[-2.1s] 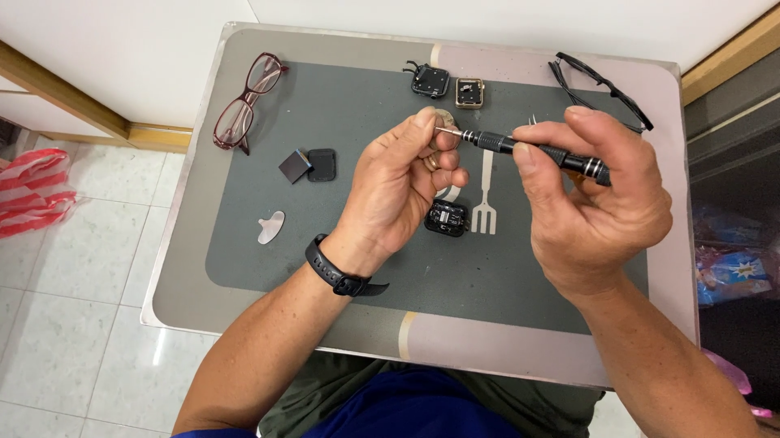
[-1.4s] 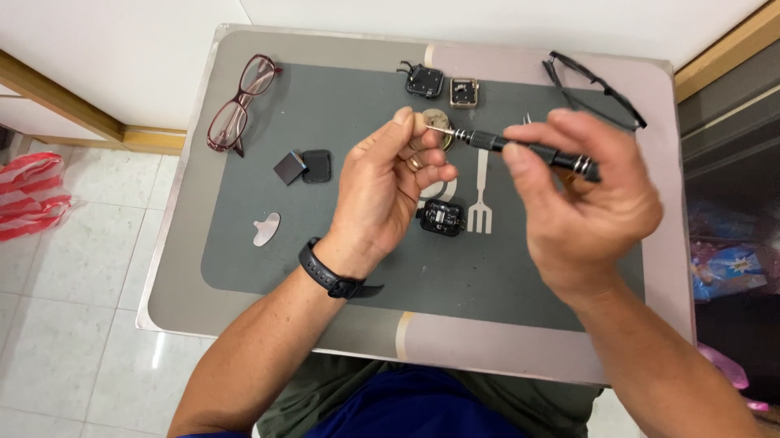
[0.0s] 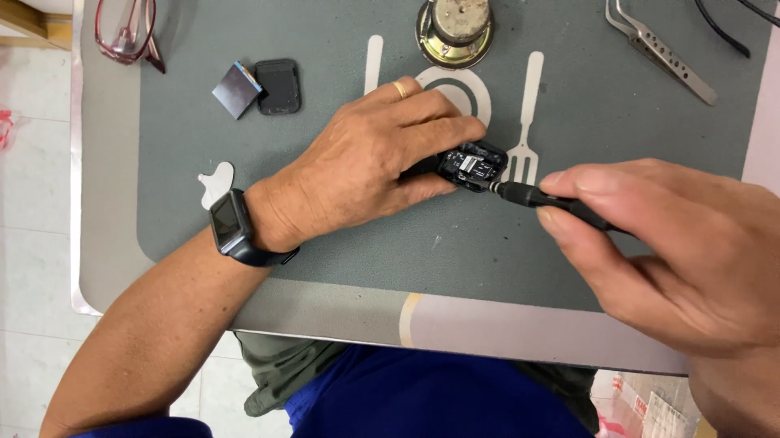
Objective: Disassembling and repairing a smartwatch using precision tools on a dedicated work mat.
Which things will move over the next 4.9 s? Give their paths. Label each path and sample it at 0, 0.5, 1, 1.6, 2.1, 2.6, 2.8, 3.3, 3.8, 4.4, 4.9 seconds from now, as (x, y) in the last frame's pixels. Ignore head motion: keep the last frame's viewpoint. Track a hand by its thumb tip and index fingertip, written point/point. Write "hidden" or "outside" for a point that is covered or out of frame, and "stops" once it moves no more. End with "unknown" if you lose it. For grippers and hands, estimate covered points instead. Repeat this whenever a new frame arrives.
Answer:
black precision screwdriver: (555, 203) (549, 194) (575, 185) (575, 183) (555, 179) (541, 170) (540, 169) (540, 170) (531, 170) (513, 168) (501, 171)
right hand: (554, 213)/(569, 185) (549, 199)/(572, 169) (572, 193)/(611, 155) (571, 181)/(605, 156) (558, 158)/(575, 151) (547, 149)/(558, 142) (543, 149)/(553, 139) (544, 152)/(558, 140) (527, 157)/(541, 144) (515, 164)/(519, 139) (527, 156)/(512, 147)

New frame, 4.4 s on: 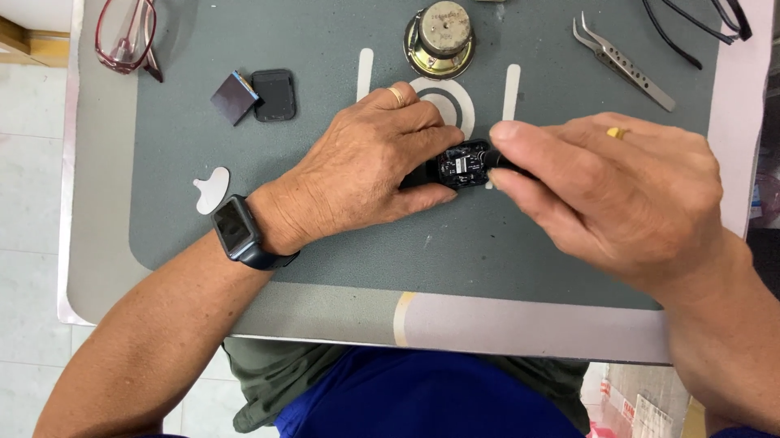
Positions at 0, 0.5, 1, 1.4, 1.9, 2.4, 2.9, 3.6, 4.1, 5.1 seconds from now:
black precision screwdriver: (502, 162) (492, 164) (498, 166) (504, 165) (510, 163) (483, 162) (510, 163) (498, 160) hidden hidden
left hand: (454, 195)/(460, 133) (456, 196)/(461, 132) (455, 195)/(460, 135) (453, 196)/(458, 135) (453, 194)/(457, 135) (453, 195)/(457, 133) (450, 195)/(459, 135) (454, 182)/(465, 132) (457, 183)/(470, 135) (462, 184)/(449, 153)
right hand: (504, 159)/(507, 135) (514, 151)/(501, 141) (510, 165)/(509, 150) (522, 159)/(508, 141) (509, 158)/(513, 140) (514, 158)/(500, 142) (508, 165)/(514, 146) (517, 154)/(509, 132) (496, 116)/(503, 107) (510, 130)/(489, 133)

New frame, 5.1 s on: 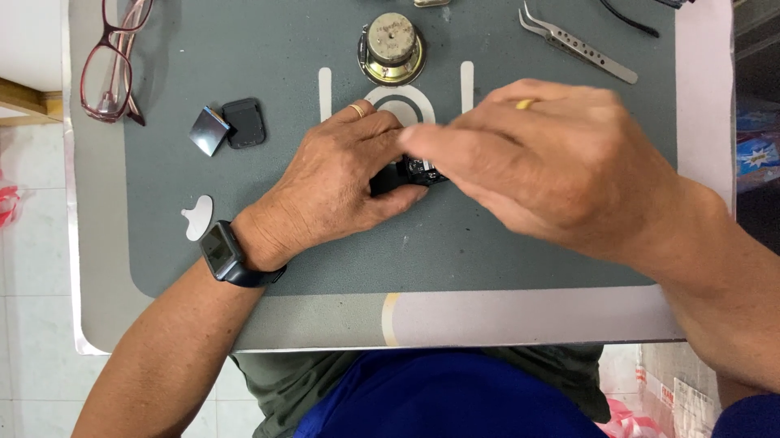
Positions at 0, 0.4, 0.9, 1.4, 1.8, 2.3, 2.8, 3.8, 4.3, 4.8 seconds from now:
left hand: (426, 182)/(409, 155) (427, 185)/(412, 154) (425, 184)/(413, 155) (425, 187)/(424, 142) (426, 187)/(430, 135) (427, 186)/(421, 149) (430, 183)/(417, 152) (430, 181)/(427, 140) (429, 184)/(412, 155) (427, 182)/(414, 153)
right hand: (445, 127)/(419, 133) (440, 140)/(422, 135) (438, 150)/(424, 139) (465, 152)/(423, 148) (462, 137)/(437, 127) (447, 140)/(434, 133) (445, 134)/(431, 134) (450, 140)/(429, 144) (458, 133)/(429, 128) (457, 145)/(432, 134)

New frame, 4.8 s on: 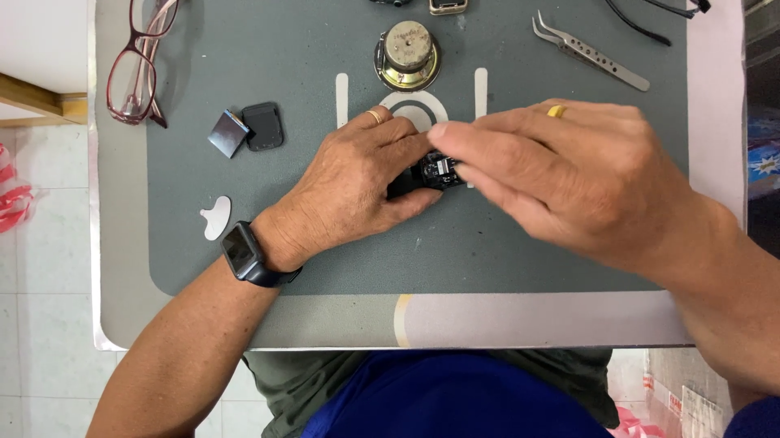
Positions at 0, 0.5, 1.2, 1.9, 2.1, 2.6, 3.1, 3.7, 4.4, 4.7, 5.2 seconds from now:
black precision screwdriver: hidden hidden hidden hidden hidden hidden hidden hidden hidden (494, 147) outside
left hand: (438, 185)/(426, 157) (437, 186)/(439, 146) (436, 187)/(439, 146) (439, 191)/(432, 153) (438, 190)/(439, 144) (435, 187)/(439, 148) (435, 186)/(439, 148) (435, 187)/(439, 147) (438, 186)/(441, 147) (444, 189)/(441, 144) (441, 191)/(421, 131)
right hand: (470, 150)/(447, 140) (478, 149)/(439, 152) (456, 153)/(441, 155) (473, 144)/(448, 141) (462, 145)/(453, 140) (456, 150)/(443, 145) (465, 154)/(439, 160) (460, 156)/(441, 153) (468, 154)/(447, 161) (546, 160)/(519, 152) outside

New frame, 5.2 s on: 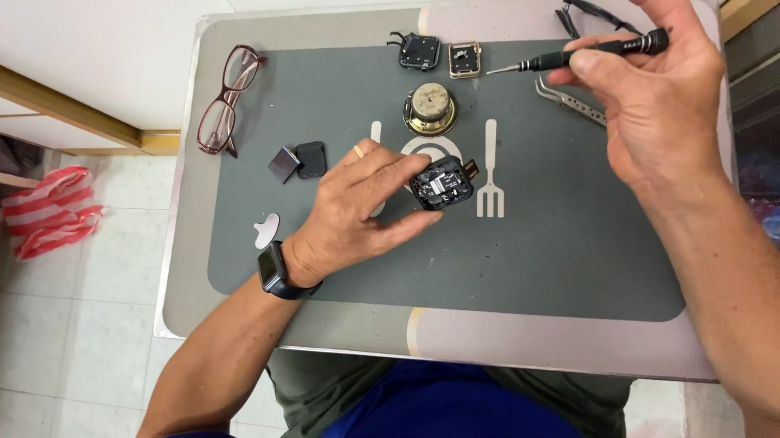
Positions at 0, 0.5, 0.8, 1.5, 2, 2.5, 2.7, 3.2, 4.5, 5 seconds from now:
black precision screwdriver: (578, 57) (571, 69) (569, 73) (536, 77) (523, 85) (523, 85) (526, 86) (537, 81) hidden (591, 50)
opened black smartwatch body with exposed circuitry: (442, 184) (446, 182) (452, 191) (459, 208) stops
left hand: (441, 208)/(425, 160) (443, 204)/(429, 159) (449, 218)/(441, 169) (455, 234)/(450, 187) (456, 233)/(450, 186) (458, 236)/(451, 184) (452, 215)/(445, 171) (424, 149)/(422, 129) (415, 101)/(425, 113) (436, 93)/(444, 94)
right hand: (573, 56)/outside (570, 58)/(604, 3) (569, 56)/(599, 7) (540, 65)/(566, 18) (524, 72)/(547, 28) (523, 71)/(546, 32) (526, 71)/(548, 35) (543, 63)/(564, 32) unknown

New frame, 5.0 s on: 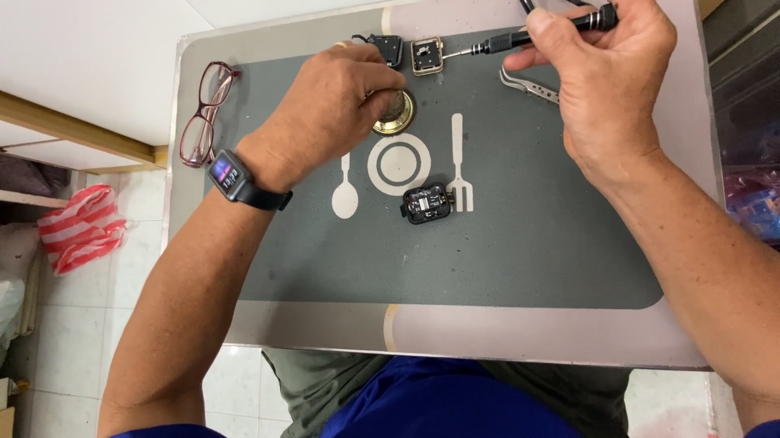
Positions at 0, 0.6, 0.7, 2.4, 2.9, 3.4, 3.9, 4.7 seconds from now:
black precision screwdriver: (530, 36) (529, 40) (532, 38) (484, 68) (482, 89) (457, 119) (452, 124) (456, 130)
left hand: (390, 93)/(399, 93) (415, 73)/(407, 96) (411, 71)/(401, 91) (375, 65)/(347, 82) (360, 94)/(345, 119) (357, 108)/(354, 120) (364, 112)/(359, 112) (368, 112)/(362, 109)
right hand: (532, 15)/outside (535, 17)/outside (539, 13)/outside (500, 38)/(526, 54) (482, 68)/(498, 22) (458, 106)/(479, 53) (455, 115)/(478, 61) (459, 121)/(483, 72)

